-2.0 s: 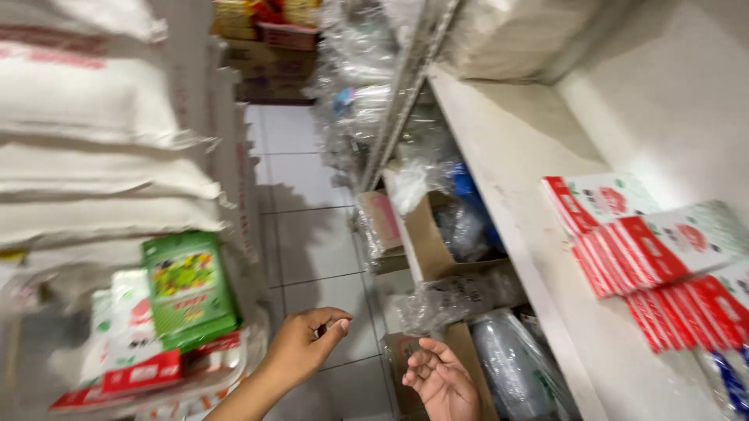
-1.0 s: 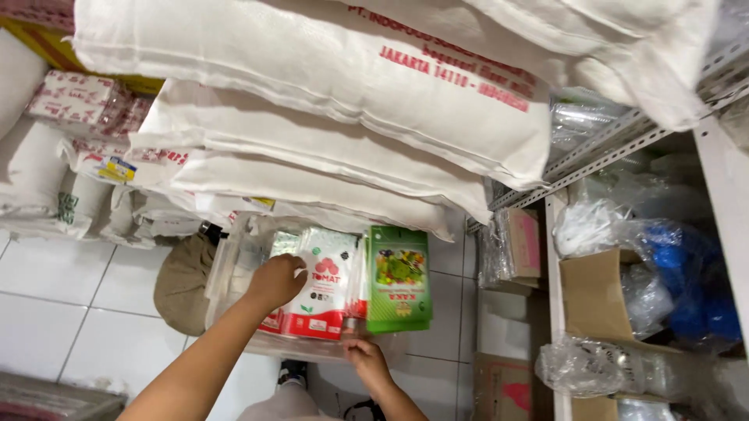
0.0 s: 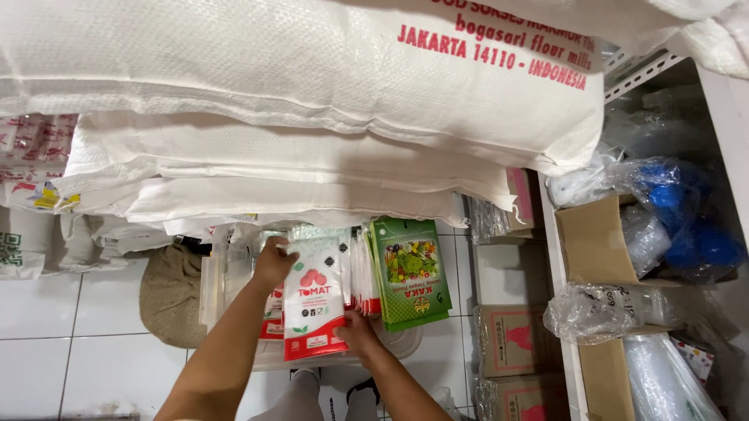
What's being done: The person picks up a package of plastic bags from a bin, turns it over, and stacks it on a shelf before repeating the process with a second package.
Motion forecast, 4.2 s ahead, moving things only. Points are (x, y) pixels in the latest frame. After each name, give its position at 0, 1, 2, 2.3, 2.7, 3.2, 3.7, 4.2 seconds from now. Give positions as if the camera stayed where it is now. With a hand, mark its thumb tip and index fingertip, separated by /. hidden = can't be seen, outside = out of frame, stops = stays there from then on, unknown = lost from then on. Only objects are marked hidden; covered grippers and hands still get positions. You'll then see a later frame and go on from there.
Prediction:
white and red TOMAT plastic bag pack: (315, 295) (429, 339) (597, 341) outside outside outside outside outside
left hand: (298, 256)/(285, 245) (345, 291)/(462, 269) (546, 290)/(600, 291) outside outside outside outside outside
right hand: (336, 329)/(337, 318) (400, 405)/(433, 355) (600, 399)/(619, 310) outside/(742, 328) outside/(738, 359) outside/(735, 370) outside outside

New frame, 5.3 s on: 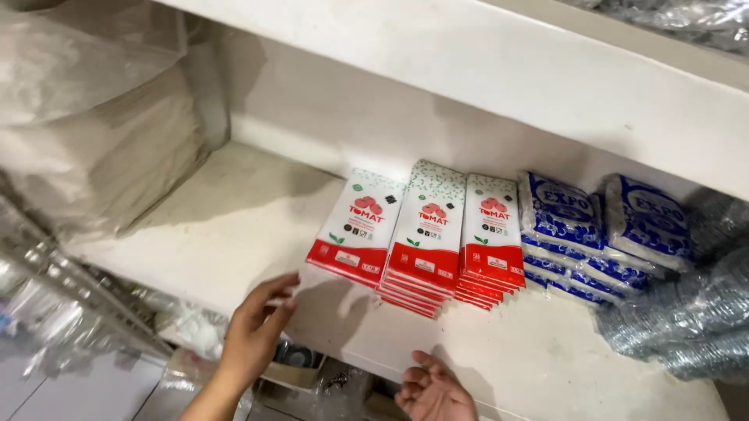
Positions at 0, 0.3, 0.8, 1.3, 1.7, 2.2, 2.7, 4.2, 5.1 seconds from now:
left hand: (292, 302)/(294, 277) (229, 403)/(239, 388) outside outside outside outside outside outside outside
right hand: (436, 373)/(414, 356) (432, 395)/(406, 378) outside outside outside outside outside outside outside

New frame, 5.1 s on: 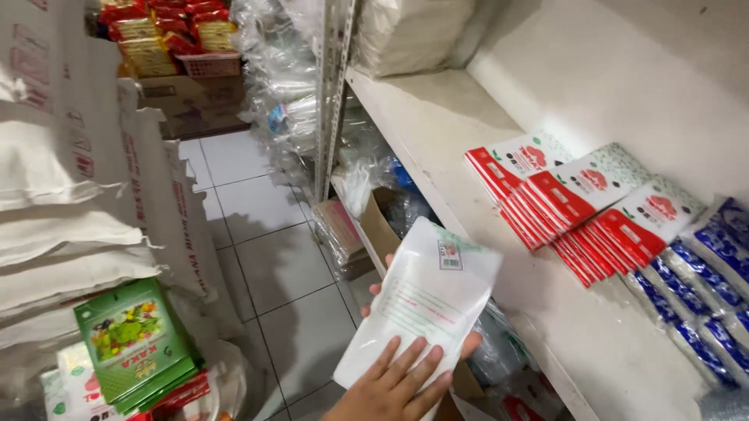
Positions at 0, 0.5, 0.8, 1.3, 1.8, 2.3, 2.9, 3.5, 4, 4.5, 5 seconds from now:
white and red TOMAT plastic bag pack: (421, 310) (466, 318) (467, 287) (467, 218) (536, 177) (529, 195) (515, 203) (502, 170) stops
left hand: (431, 401)/(449, 370) (476, 356)/(459, 284) (448, 276)/(456, 272) (468, 163)/(475, 170) (550, 160)/(541, 159) (547, 170)/(540, 166) (519, 177)/(513, 177) (402, 249)/(412, 254) (325, 337)/(340, 348) (229, 390)/(229, 409) (112, 380)/(113, 373)
right hand: (480, 339)/(416, 261) (459, 333)/(444, 290) (448, 316)/(479, 272) (459, 289)/(439, 282) (524, 233)/(518, 223) (509, 238)/(509, 232) (501, 244)/(500, 233) (505, 320)/(497, 304) (407, 368)/(397, 360) (289, 393)/(276, 397) outside

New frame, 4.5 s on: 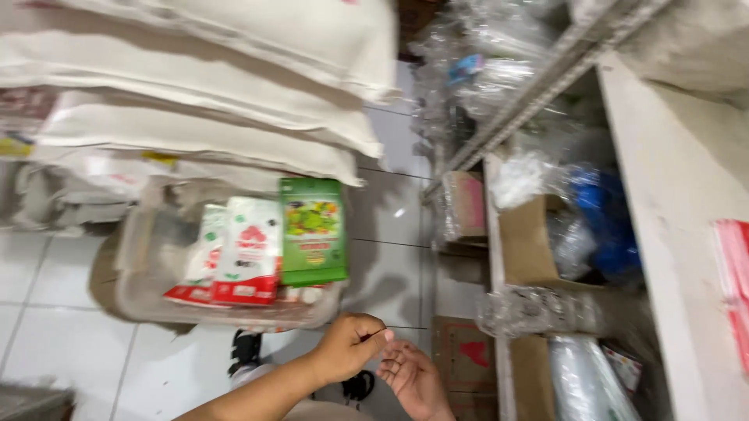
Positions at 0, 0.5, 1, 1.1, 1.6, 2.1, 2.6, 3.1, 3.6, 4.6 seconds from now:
white and red TOMAT plastic bag pack: (248, 250) (248, 250) (263, 271) (261, 277) (200, 289) (276, 272) (463, 323) (531, 350) (648, 317) (727, 307)
left hand: (388, 334)/(378, 349) (253, 251)/(252, 244) (250, 245)/(251, 221) (245, 247)/(241, 226) (161, 247)/(160, 248) (201, 264)/(304, 228) (411, 292)/(483, 273) (472, 298)/(507, 308) (660, 353)/(680, 326) outside
right hand: (409, 350)/(395, 346) (275, 326)/(281, 308) (277, 318)/(292, 306) (281, 318)/(293, 306) (242, 330)/(233, 317) (339, 329)/(319, 302) (405, 357)/(437, 311) (530, 322)/(593, 281) (714, 331)/(621, 267) (690, 312)/(660, 284)

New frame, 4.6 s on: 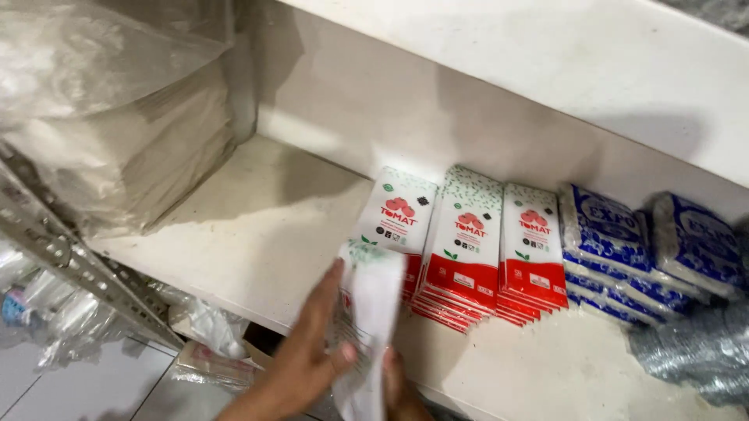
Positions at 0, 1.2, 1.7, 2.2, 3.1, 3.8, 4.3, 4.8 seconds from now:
white and red TOMAT plastic bag pack: (369, 333) (421, 240) (426, 224) (367, 195) stops
left hand: (356, 338)/(335, 262) (421, 193)/(419, 195) (423, 173)/(415, 168) (307, 253)/(318, 244) outside outside outside outside
right hand: (363, 348)/(347, 313) (435, 307)/(422, 298) (441, 310)/(434, 294) (434, 349)/(419, 332) outside outside outside outside

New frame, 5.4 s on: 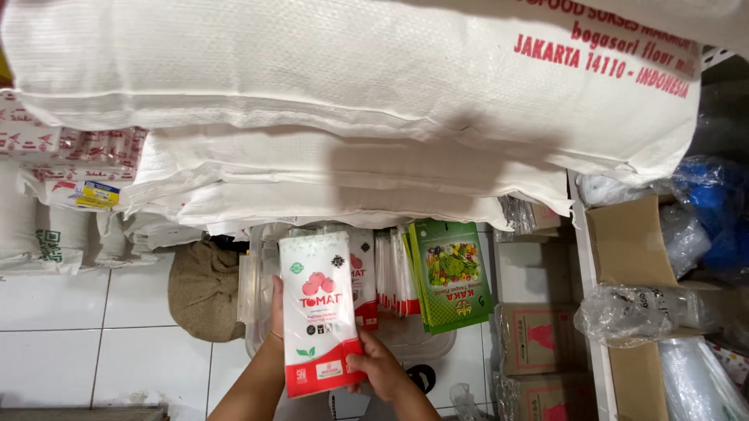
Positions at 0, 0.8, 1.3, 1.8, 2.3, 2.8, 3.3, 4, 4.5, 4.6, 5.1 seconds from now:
white and red TOMAT plastic bag pack: (320, 311) (350, 344) (384, 343) (460, 358) (535, 362) (725, 404) outside outside outside outside outside
left hand: (277, 272)/(321, 267) (291, 280)/(349, 271) (319, 272)/(381, 263) (385, 275)/(444, 266) (466, 281)/(512, 282) outside outside outside outside outside outside
right hand: (349, 354)/(343, 326) (325, 293)/(353, 234) (366, 342)/(405, 282) (432, 334)/(478, 273) (487, 355)/(542, 288) (689, 353)/(619, 285) (678, 365)/(618, 312) outside outside/(731, 347) outside outside

